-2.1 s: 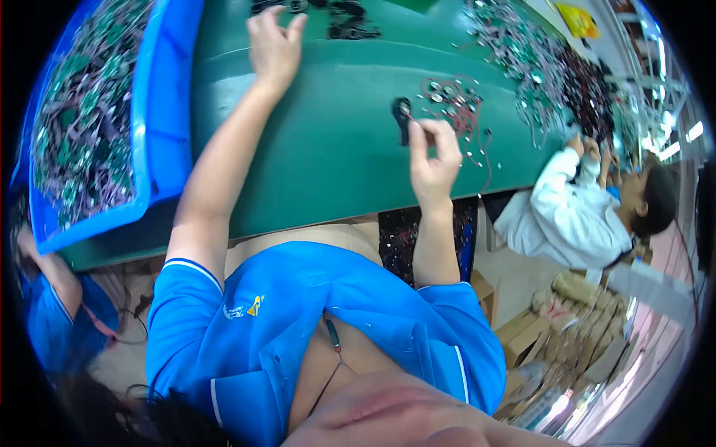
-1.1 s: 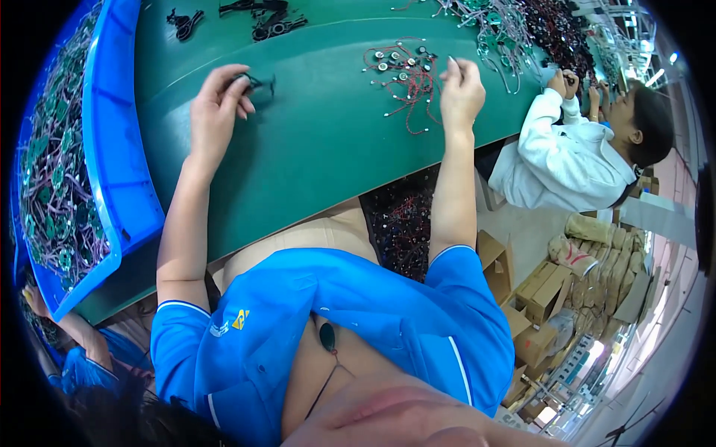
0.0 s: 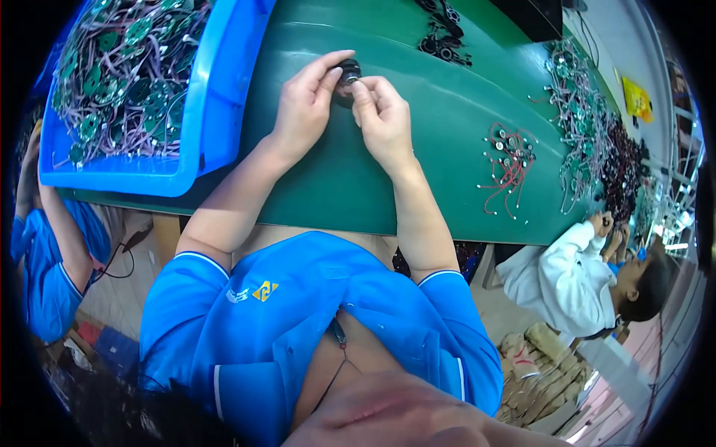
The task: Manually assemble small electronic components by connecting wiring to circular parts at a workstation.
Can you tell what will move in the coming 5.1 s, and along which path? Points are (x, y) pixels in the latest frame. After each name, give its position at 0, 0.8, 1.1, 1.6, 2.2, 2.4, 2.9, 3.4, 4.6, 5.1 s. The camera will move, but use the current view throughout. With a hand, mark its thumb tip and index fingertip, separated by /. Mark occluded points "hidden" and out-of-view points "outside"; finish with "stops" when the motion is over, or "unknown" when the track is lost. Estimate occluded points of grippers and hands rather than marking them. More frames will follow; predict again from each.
black plastic housing: (349, 73) (355, 73) (357, 73) (349, 69) (354, 65) (361, 68) (472, 242) hidden hidden hidden
black plastic housing: outside outside outside outside outside outside outside outside (342, 71) (329, 70)
small round speaker with red wire: hidden hidden hidden hidden hidden hidden hidden hidden (526, 129) (493, 113)
left hand: (337, 74)/(351, 55) (346, 80)/(357, 62) (352, 84)/(360, 63) (349, 80)/(357, 60) (355, 71)/(359, 58) (361, 73)/(365, 59) (373, 41)/(371, 30) outside (332, 66)/(338, 49) (338, 58)/(348, 43)
right hand: (355, 89)/(347, 91) (359, 88)/(355, 94) (364, 89)/(359, 94) (359, 88)/(361, 93) (372, 80)/(376, 92) (375, 83)/(380, 91) (480, 252)/(481, 251) (501, 208)/(503, 204) (519, 129)/(528, 132) (368, 38)/(375, 25)

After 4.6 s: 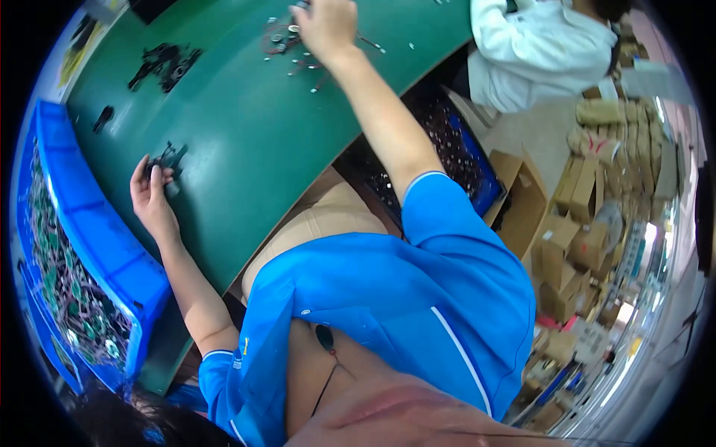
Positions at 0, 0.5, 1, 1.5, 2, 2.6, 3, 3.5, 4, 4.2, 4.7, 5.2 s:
black plastic housing: (166, 163) (156, 177) (157, 171) (164, 163) (156, 163) (161, 163) (162, 157) (158, 161) (157, 148) (199, 92) hidden hidden
black plastic housing: (104, 117) (104, 117) (104, 117) (104, 117) (104, 117) (104, 117) (104, 117) (104, 117) (104, 117) (104, 117) (116, 107) (122, 126)
small round speaker with red wire: (302, 6) (253, 42) (203, 94) (162, 155) (169, 161) (179, 161) (171, 154) (170, 155) (194, 107) (207, 86) hidden hidden
left hand: (156, 171)/(150, 159) (145, 170)/(140, 156) (144, 168)/(142, 155) (159, 174)/(155, 160) (165, 169)/(157, 153) (173, 164)/(166, 154) (170, 161)/(167, 151) (168, 158)/(166, 153) (167, 140)/(165, 138) (147, 104)/(144, 105) (108, 119)/(107, 109) (123, 127)/(117, 124)
right hand: (297, 14)/(307, 4) (133, 148)/(130, 136) (150, 169)/(153, 162) (170, 158)/(177, 158) (175, 162)/(181, 166) (178, 159)/(188, 161) (177, 156)/(192, 151) (177, 157)/(190, 151) (182, 146)/(188, 142) (218, 106)/(223, 106) (427, 91)/(432, 91) (317, 16)/(321, 10)

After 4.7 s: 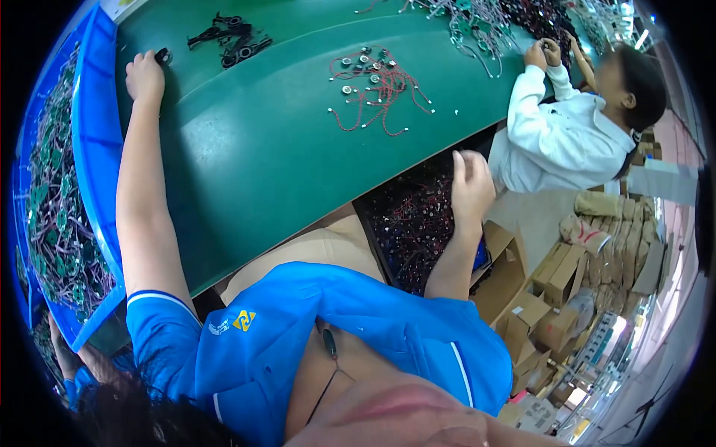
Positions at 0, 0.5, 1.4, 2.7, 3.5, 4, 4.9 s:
black plastic housing: (162, 56) (159, 77) (196, 111) (209, 120) (209, 117) (206, 118) (209, 109)
small round speaker with red wire: hidden (383, 48) (201, 108) (220, 119) (217, 118) (213, 118) (215, 112)
left hand: (150, 64)/(152, 54) (160, 79)/(156, 73) (193, 115)/(192, 101) (208, 126)/(207, 114) (214, 126)/(212, 112) (212, 126)/(210, 111) (213, 114)/(214, 107)
right hand: (457, 158)/(461, 159) (383, 52)/(387, 48) (210, 109)/(203, 88) (226, 124)/(226, 126) (226, 122)/(227, 125) (219, 123)/(223, 126) (225, 118)/(230, 120)

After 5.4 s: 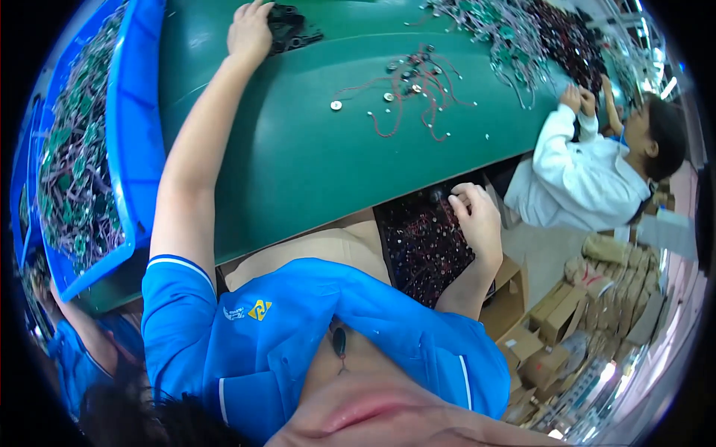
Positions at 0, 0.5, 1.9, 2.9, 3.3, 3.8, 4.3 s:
black plastic housing: hidden (252, 25) (237, 105) (237, 106) (235, 109) (363, 141) hidden
small round speaker with red wire: (336, 105) (336, 105) (238, 107) (234, 109) (233, 111) (364, 137) hidden
left hand: (260, 21)/(269, 6) (240, 32)/(239, 23) (238, 114)/(238, 99) (243, 114)/(238, 100) (238, 113)/(236, 99) (268, 64)/(260, 55) (297, 42)/(288, 36)
right hand: (452, 199)/(453, 196) (374, 110)/(370, 101) (255, 113)/(258, 116) (251, 116)/(253, 114) (250, 116)/(257, 114) (375, 149)/(374, 149) (458, 166)/(458, 163)

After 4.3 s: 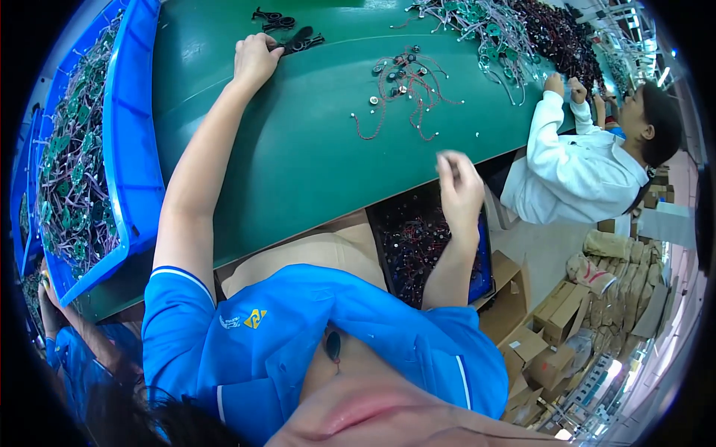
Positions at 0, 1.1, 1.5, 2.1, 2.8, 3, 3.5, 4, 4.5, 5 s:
black plastic housing: (286, 47) (254, 102) (229, 103) (236, 105) (229, 108) (232, 108) stops
small round speaker with red wire: hidden (276, 63) (231, 109) (243, 109) stops
left hand: (280, 51)/(270, 46) (244, 101)/(248, 88) (226, 110)/(228, 92) (234, 115)/(236, 96) (227, 115)/(229, 97) (233, 116)/(232, 96) stops
right hand: (444, 163)/(444, 160) (282, 75)/(286, 76) (236, 118)/(240, 120) (246, 119)/(249, 116) (245, 116)/(245, 114) (247, 118)/(248, 117) (247, 118)/(252, 116) (242, 121)/(241, 123) (243, 122)/(242, 126) (243, 116)/(241, 125)

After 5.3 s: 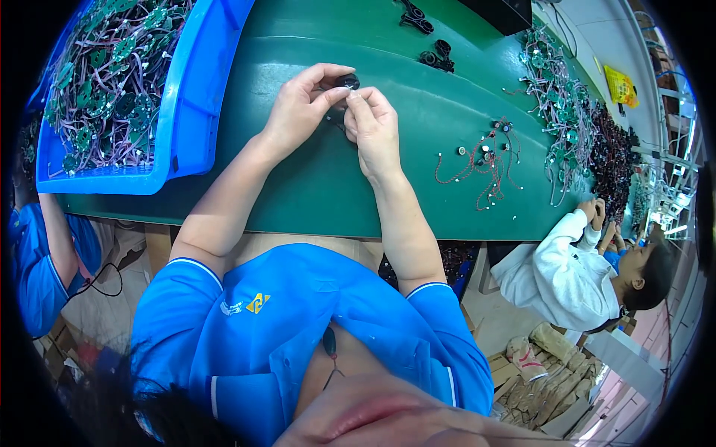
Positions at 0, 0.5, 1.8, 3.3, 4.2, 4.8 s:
black plastic housing: (347, 83) (341, 79) (345, 81) (341, 82) (329, 76) (467, 207)
small round speaker with red wire: (350, 89) (343, 86) (349, 87) (348, 89) (332, 84) hidden
left hand: (343, 91)/(353, 74) (337, 87)/(345, 69) (336, 87)/(346, 70) (345, 93)/(348, 82) (328, 83)/(333, 72) (409, 44)/(414, 32)
right hand: (354, 94)/(347, 101) (347, 95)/(337, 99) (348, 97)/(345, 100) (351, 98)/(351, 100) (338, 97)/(343, 103) (469, 221)/(464, 218)

